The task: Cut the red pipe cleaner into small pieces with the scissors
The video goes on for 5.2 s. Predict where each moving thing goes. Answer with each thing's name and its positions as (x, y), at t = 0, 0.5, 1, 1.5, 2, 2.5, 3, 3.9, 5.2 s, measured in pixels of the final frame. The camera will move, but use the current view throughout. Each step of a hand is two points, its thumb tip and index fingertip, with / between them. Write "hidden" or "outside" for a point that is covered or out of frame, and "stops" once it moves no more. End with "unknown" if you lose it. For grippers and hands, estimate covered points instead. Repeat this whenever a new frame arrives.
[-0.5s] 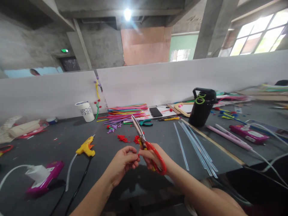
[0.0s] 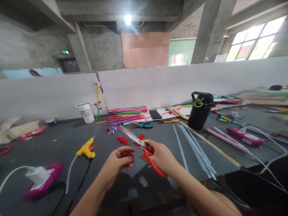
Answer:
scissors with red and yellow handles: (144, 146) (152, 140) (148, 143) (146, 150) (152, 142) (149, 145) (158, 137) (145, 149) (143, 168)
short red pipe cleaner: (132, 155) (141, 158) (139, 155) (140, 157) (142, 154) (138, 155) (147, 148) (130, 155) (118, 153)
left hand: (133, 159)/(134, 153) (140, 155)/(139, 154) (139, 156)/(137, 155) (138, 154)/(137, 158) (141, 159)/(142, 162) (137, 156)/(138, 160) (146, 177)/(148, 176) (131, 154)/(129, 153) (120, 156)/(117, 153)
right hand: (143, 156)/(146, 153) (153, 147)/(153, 143) (141, 155)/(143, 153) (141, 159)/(144, 155) (144, 153)/(148, 151) (139, 154)/(144, 151) (148, 147)/(152, 144) (145, 156)/(147, 153) (142, 183)/(150, 175)

